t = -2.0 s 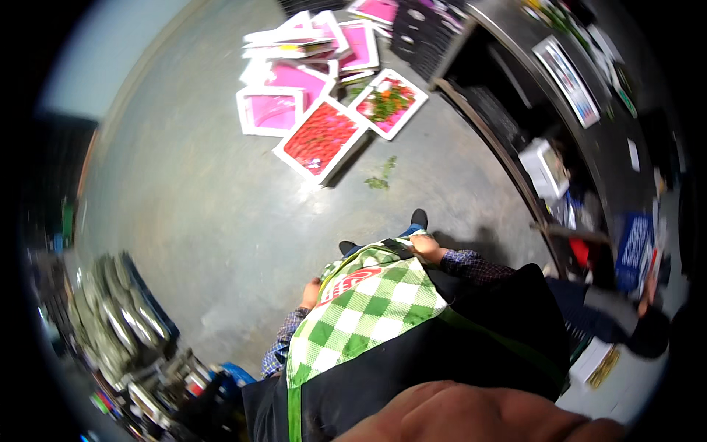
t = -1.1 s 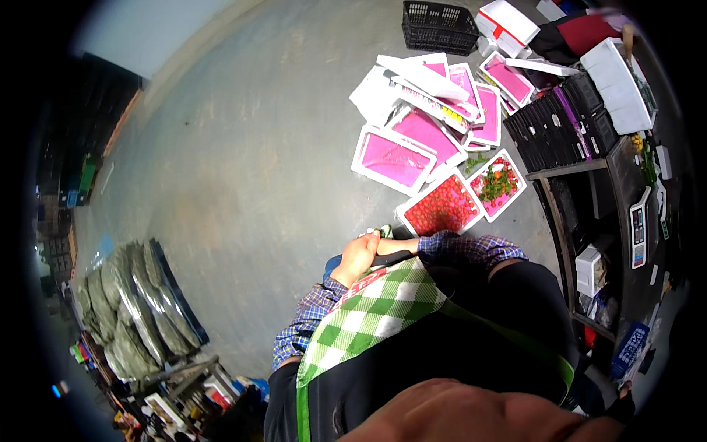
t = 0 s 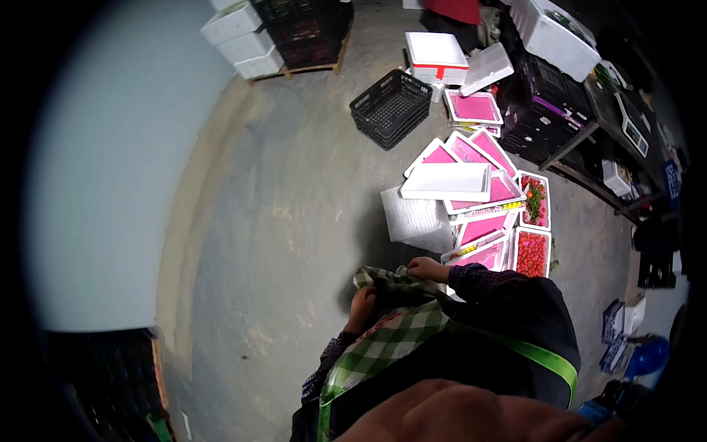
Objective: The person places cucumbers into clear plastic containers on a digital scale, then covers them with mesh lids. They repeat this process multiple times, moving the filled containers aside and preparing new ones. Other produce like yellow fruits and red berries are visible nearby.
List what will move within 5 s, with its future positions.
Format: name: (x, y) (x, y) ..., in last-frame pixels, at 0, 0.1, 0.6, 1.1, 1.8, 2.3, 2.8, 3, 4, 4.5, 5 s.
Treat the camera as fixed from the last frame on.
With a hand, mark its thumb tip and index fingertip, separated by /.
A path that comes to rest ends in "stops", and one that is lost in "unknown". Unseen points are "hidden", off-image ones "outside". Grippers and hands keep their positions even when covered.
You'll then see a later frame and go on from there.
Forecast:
right hand: (408, 274)/(408, 272) (408, 261)/(408, 262) (408, 277)/(410, 278) (375, 371)/(374, 370) (460, 385)/(458, 383) (485, 401)/(481, 400) (586, 381)/(584, 382) (610, 340)/(609, 338) (637, 192)/(635, 191) (640, 149)/(638, 149) (629, 122)/(630, 117)

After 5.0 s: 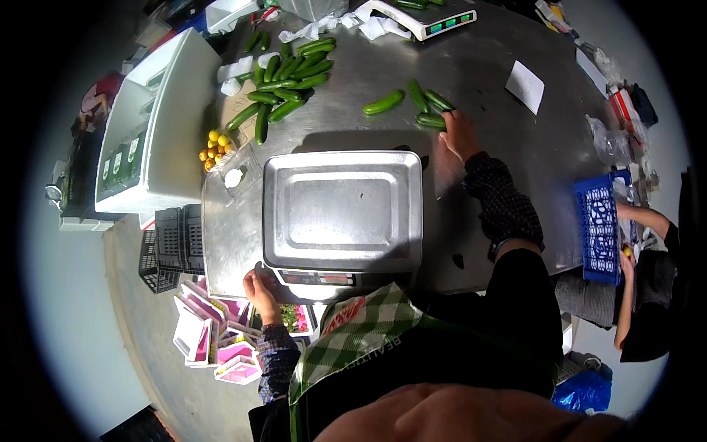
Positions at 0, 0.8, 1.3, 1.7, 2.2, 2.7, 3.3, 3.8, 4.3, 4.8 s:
pair of green cucumbers: (401, 101) (401, 101) (375, 114) (373, 89) (331, 211) (326, 227) stops
slim green cucumber: hidden hidden hidden hidden (330, 169) (365, 176) (352, 186) (352, 188) (362, 162) (428, 217)
long green cucumber: (242, 116) (242, 116) (242, 116) (242, 116) (242, 116) (242, 116) (242, 116) (242, 116) (242, 116) (257, 104)
left hand: (253, 274)/(256, 271) (257, 275)/(259, 273) (262, 276)/(263, 273) (266, 273)/(266, 271) (266, 265)/(266, 263) (271, 263)/(271, 260) (261, 267)/(262, 264) (261, 268)/(262, 264) (232, 238)/(236, 234) (251, 116)/(246, 111)
right hand: (443, 129)/(446, 115) (415, 97)/(422, 84) (391, 112)/(378, 101) (384, 102)/(384, 88) (359, 210)/(331, 170) (339, 211)/(318, 186) (367, 151)/(363, 133) (374, 174)/(372, 161) (386, 173)/(388, 164) (444, 235)/(433, 232)

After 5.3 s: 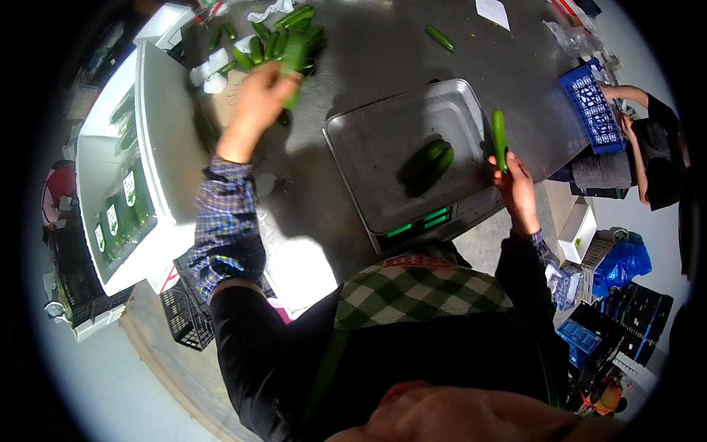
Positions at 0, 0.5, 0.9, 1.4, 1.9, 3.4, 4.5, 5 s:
slim green cucumber: (499, 139) (476, 117) (310, 167) (300, 164) (300, 115) (314, 104) stops
long green cucumber: (294, 57) (407, 151) (404, 151) (404, 151) (404, 151) (462, 124) (396, 148) (396, 148)
dark green cucumber: hidden hidden hidden hidden hidden (411, 141) (291, 239) (297, 167)
left hand: (299, 82)/(291, 79) (423, 129)/(419, 119) (318, 152)/(336, 136) (299, 164)/(310, 167) (308, 126)/(303, 127) (389, 155)/(386, 137) (277, 247)/(284, 236) (284, 166)/(286, 163)
right hand: (511, 152)/(501, 148) (490, 141)/(475, 126) (454, 172)/(439, 146) (447, 148)/(440, 135) (440, 147)/(435, 132) (491, 132)/(478, 126) (511, 241)/(490, 227) (415, 172)/(385, 136)

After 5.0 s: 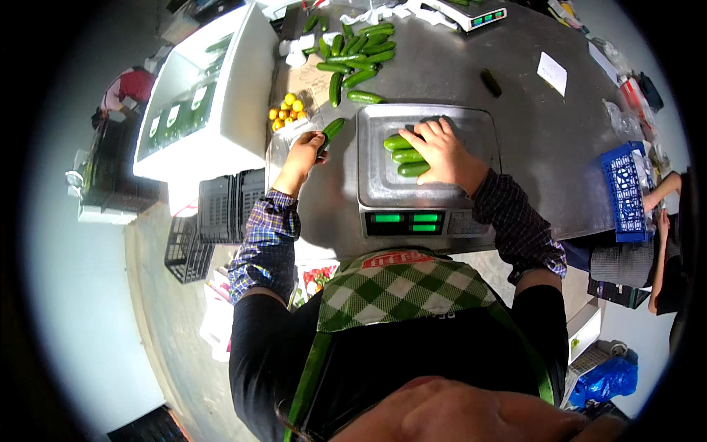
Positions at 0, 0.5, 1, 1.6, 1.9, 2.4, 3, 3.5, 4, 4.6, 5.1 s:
dark green cucumber: (329, 134) (334, 90) stops
white foam mesh sleeve: (295, 60) (295, 60) (295, 60) (295, 60) (310, 53) (437, 120) (435, 137) (419, 155) (431, 227) (417, 161) (473, 144)
clear plastic clamshell container: hidden (428, 68) (438, 78) (443, 83) stops
left hand: (322, 133)/(325, 134) (323, 79)/(318, 75) (416, 75)/(420, 69) (344, 45)/(345, 41) (314, 56)/(309, 55) (446, 132)/(451, 125) (420, 130)/(433, 137) (398, 148)/(411, 148) (424, 206)/(419, 210) (377, 136)/(404, 158) (407, 96)/(408, 90)
right hand: (424, 177)/(405, 134) (414, 192)/(422, 146) (409, 202)/(425, 156) (437, 161)/(437, 140) (432, 152)/(430, 138) (458, 130)/(464, 114) (467, 126)/(460, 125) (441, 139)/(426, 126) (432, 209)/(430, 214) (468, 179)/(440, 175) (515, 159)/(507, 141)

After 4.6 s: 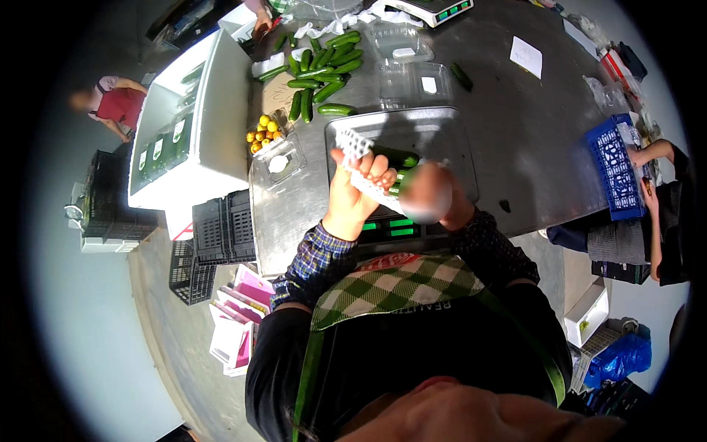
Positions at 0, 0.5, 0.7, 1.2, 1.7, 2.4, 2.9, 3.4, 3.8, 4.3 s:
white foam mesh sleeve: (370, 175) (438, 140) (493, 159) (536, 194) (438, 154) (262, 263) (290, 249) (271, 270) (270, 282) (261, 290)
clear plastic clamshell container: (414, 84) (414, 84) (414, 87) (411, 38) (284, 224) (285, 234) stops
left hand: (335, 153)/(364, 170) (371, 105)/(371, 99) (369, 90)/(379, 85) (394, 59)/(390, 50) (308, 246)/(308, 232) (283, 262)/(262, 254) (294, 246)/(281, 240) (316, 250)/(308, 250) (329, 250)/(317, 246) (327, 253)/(320, 251)
right hand: (433, 182)/(406, 181) (487, 153)/(477, 136) (521, 177)/(514, 157) (551, 205)/(546, 187) (472, 136)/(457, 119) (294, 203)/(290, 196) (314, 213)/(312, 210) (313, 231)/(310, 222) (326, 225)/(319, 215) (315, 223)/(306, 221)

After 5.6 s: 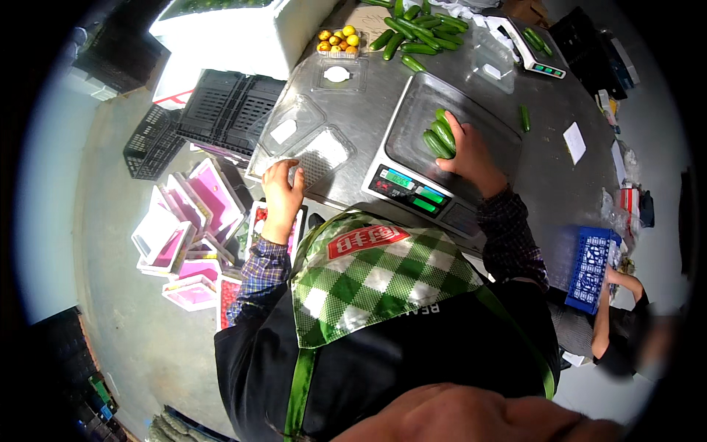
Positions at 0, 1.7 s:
pair of green cucumbers: (440, 140) (329, 179)
long green cucumber: (444, 118) (318, 162)
right hand: (441, 163)/(448, 114) (332, 155)/(322, 149)

